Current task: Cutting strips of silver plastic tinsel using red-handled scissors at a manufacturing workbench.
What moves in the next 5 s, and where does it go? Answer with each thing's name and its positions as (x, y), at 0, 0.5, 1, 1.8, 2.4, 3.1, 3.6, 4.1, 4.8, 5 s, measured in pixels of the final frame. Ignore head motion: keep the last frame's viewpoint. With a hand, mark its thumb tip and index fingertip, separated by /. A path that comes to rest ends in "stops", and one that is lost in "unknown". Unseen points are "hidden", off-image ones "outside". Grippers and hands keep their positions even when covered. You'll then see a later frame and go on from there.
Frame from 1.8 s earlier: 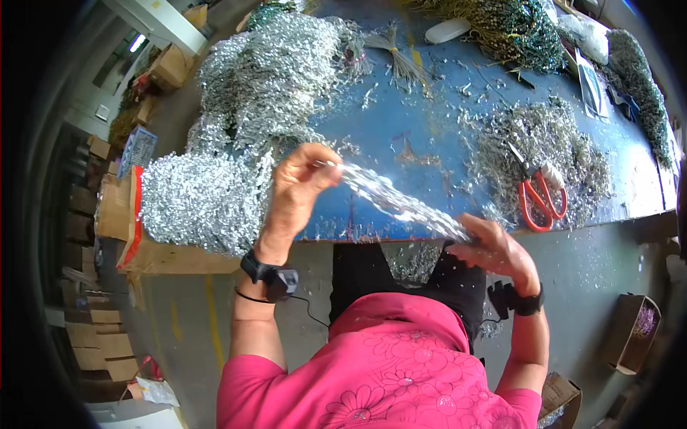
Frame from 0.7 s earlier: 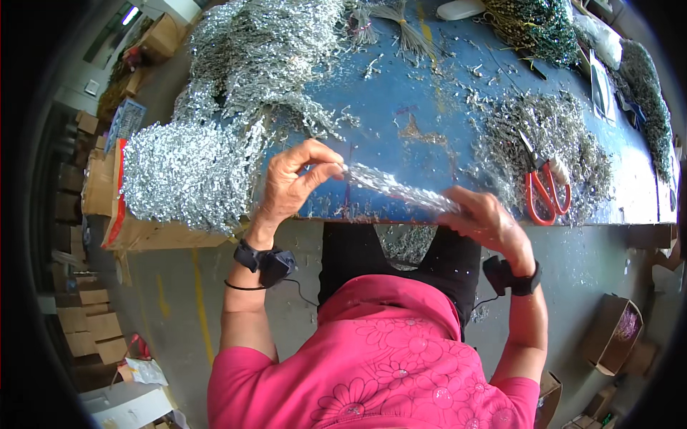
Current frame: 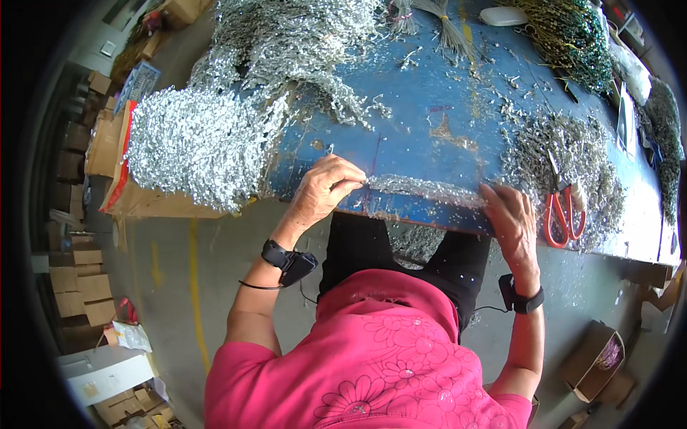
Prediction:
red-handled scissors: (560, 201) (560, 201) (560, 201) (560, 201) (554, 200) (562, 262) (472, 271) (473, 266) stops
silver tinsel bundle: (425, 190) (427, 191) (431, 194) (443, 200) (441, 198) (434, 197) (430, 197) stops
left hand: (359, 184)/(360, 177) (353, 183)/(353, 178) (357, 187)/(358, 183) (351, 186)/(355, 181) (348, 188)/(353, 179) (459, 212)/(470, 196) (457, 213)/(473, 202) (459, 214)/(474, 208) stops
right hand: (490, 213)/(487, 187) (496, 217)/(496, 193) (500, 217)/(503, 196) (532, 232)/(553, 211) (554, 217)/(569, 202) (560, 279)/(551, 258) (453, 291)/(456, 265) (462, 266)/(453, 272) (465, 274)/(456, 275) (461, 277)/(458, 276)

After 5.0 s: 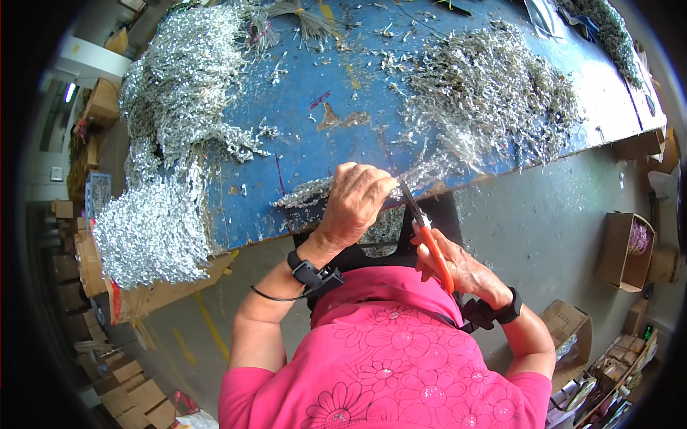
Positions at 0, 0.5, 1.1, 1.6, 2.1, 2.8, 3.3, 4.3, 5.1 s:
red-handled scissors: (427, 235) (426, 233) (448, 223) (426, 239) (418, 232) (463, 197) (490, 127) stops
silver tinsel bundle: (338, 190) (337, 189) (334, 190) (335, 188) (339, 187) (336, 187) (336, 187) (324, 192) (143, 235)
left hand: (383, 191)/(393, 183) (380, 195)/(393, 187) (380, 191)/(392, 183) (375, 189)/(378, 164) (379, 192)/(382, 166) (377, 198)/(384, 153) (284, 206)/(275, 185) (277, 211)/(273, 202) (114, 216)/(114, 212)
right hand: (415, 251)/(419, 249) (411, 245)/(418, 244) (439, 226)/(429, 227) (414, 255)/(416, 240) (404, 244)/(410, 236) (458, 201)/(472, 193) (412, 189)/(407, 142) (382, 189)/(373, 158) (414, 171)/(408, 160)

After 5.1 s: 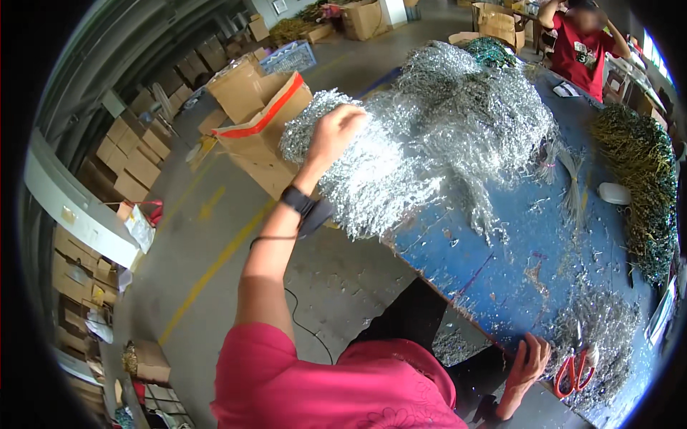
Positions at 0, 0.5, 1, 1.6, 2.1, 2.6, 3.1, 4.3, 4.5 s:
silver tinsel bundle: hidden hidden hidden (496, 166) (512, 291) (500, 319) (506, 314) (491, 315) (492, 318)
left hand: (361, 118)/(361, 115) (377, 176)/(377, 167) (408, 167)/(412, 162) (486, 154)/(492, 147) (503, 271)/(511, 262) (492, 271)/(492, 271) (481, 290)/(486, 284) (451, 281)/(457, 278) (451, 282)/(457, 281)
right hand: (524, 345)/(529, 336) (524, 347)/(530, 340) (539, 351)/(546, 344) (551, 347)/(561, 338) (506, 307)/(505, 296) (515, 344)/(513, 336) (489, 343)/(538, 314) (517, 356)/(531, 337) (524, 356)/(537, 339)

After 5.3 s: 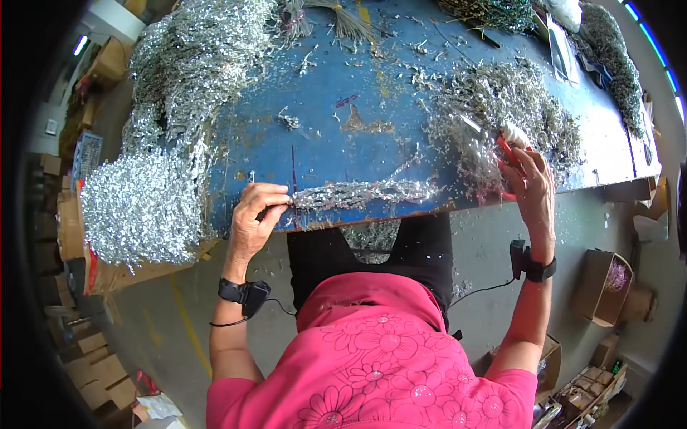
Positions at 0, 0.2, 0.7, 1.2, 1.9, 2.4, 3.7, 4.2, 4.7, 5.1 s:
red-handled scissors: (501, 152) (501, 152) (501, 153) (554, 161) (436, 256) (438, 251) (434, 249) (504, 181) (509, 158) (509, 158)
silver tinsel bundle: (365, 193) (363, 194) (358, 193) (350, 191) (370, 191) (379, 198) (374, 208) (373, 184) (362, 198) (358, 194)
left hand: (283, 206)/(283, 198) (315, 201)/(310, 172) (403, 203)/(405, 183) (399, 191)/(398, 182) (416, 194)/(411, 193) (425, 205)/(418, 209) (425, 215)/(416, 220) (405, 186)/(401, 164) (308, 202)/(314, 174) (296, 208)/(292, 195)
right hand: (511, 169)/(517, 151) (504, 173)/(513, 147) (501, 169)/(511, 147) (538, 175)/(542, 157) (414, 293)/(428, 233) (415, 280)/(424, 234) (424, 256)/(431, 247) (497, 195)/(517, 172) (417, 200)/(417, 163) (422, 197)/(412, 173)

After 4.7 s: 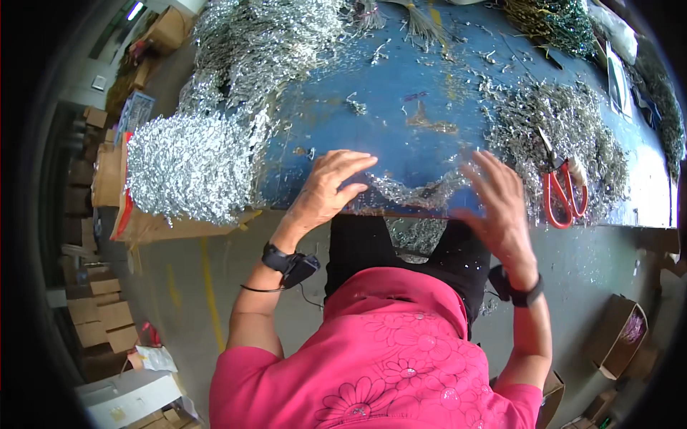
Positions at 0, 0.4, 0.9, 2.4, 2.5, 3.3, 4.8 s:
silver tinsel bundle: (415, 193) (412, 189) (409, 196) (409, 196) (410, 194) (385, 219) hidden
left hand: (363, 187)/(373, 161) (349, 191)/(348, 177) (351, 195)/(352, 189) (339, 193)/(341, 186) (343, 191)/(344, 184) (366, 221)/(378, 200) (301, 71)/(299, 58)
right hand: (469, 205)/(475, 167) (472, 203)/(467, 177) (470, 209)/(469, 185) (473, 211)/(483, 185) (476, 210)/(488, 183) (381, 264)/(385, 240) (420, 257)/(416, 237)

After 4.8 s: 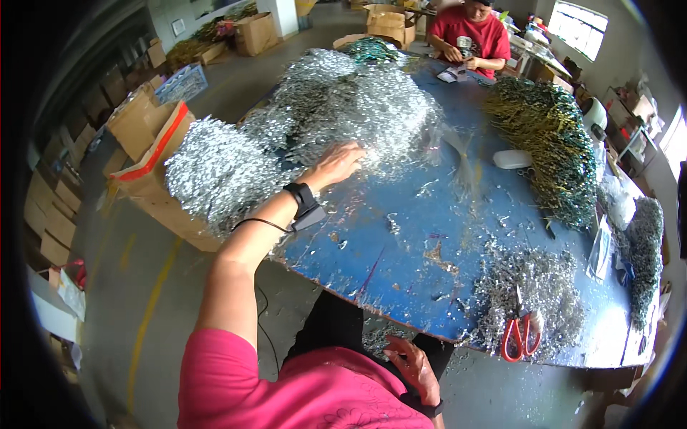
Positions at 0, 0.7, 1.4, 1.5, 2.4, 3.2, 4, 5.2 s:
silver tinsel bundle: hidden hidden hidden (357, 105) (404, 175) (438, 269) (413, 300) (405, 297)
left hand: (361, 166)/(365, 154) (327, 84)/(325, 81) (346, 115)/(344, 109) (345, 107)/(345, 101) (400, 175)/(396, 169) (430, 258)/(436, 245) (363, 279)/(367, 276) (352, 276)/(356, 272)
right hand: (386, 355)/(389, 339) (394, 353)/(395, 341) (390, 353)/(392, 340) (390, 356)/(393, 341) (403, 303)/(411, 286) (416, 279)/(430, 248) (446, 330)/(459, 303) (450, 324)/(457, 310)

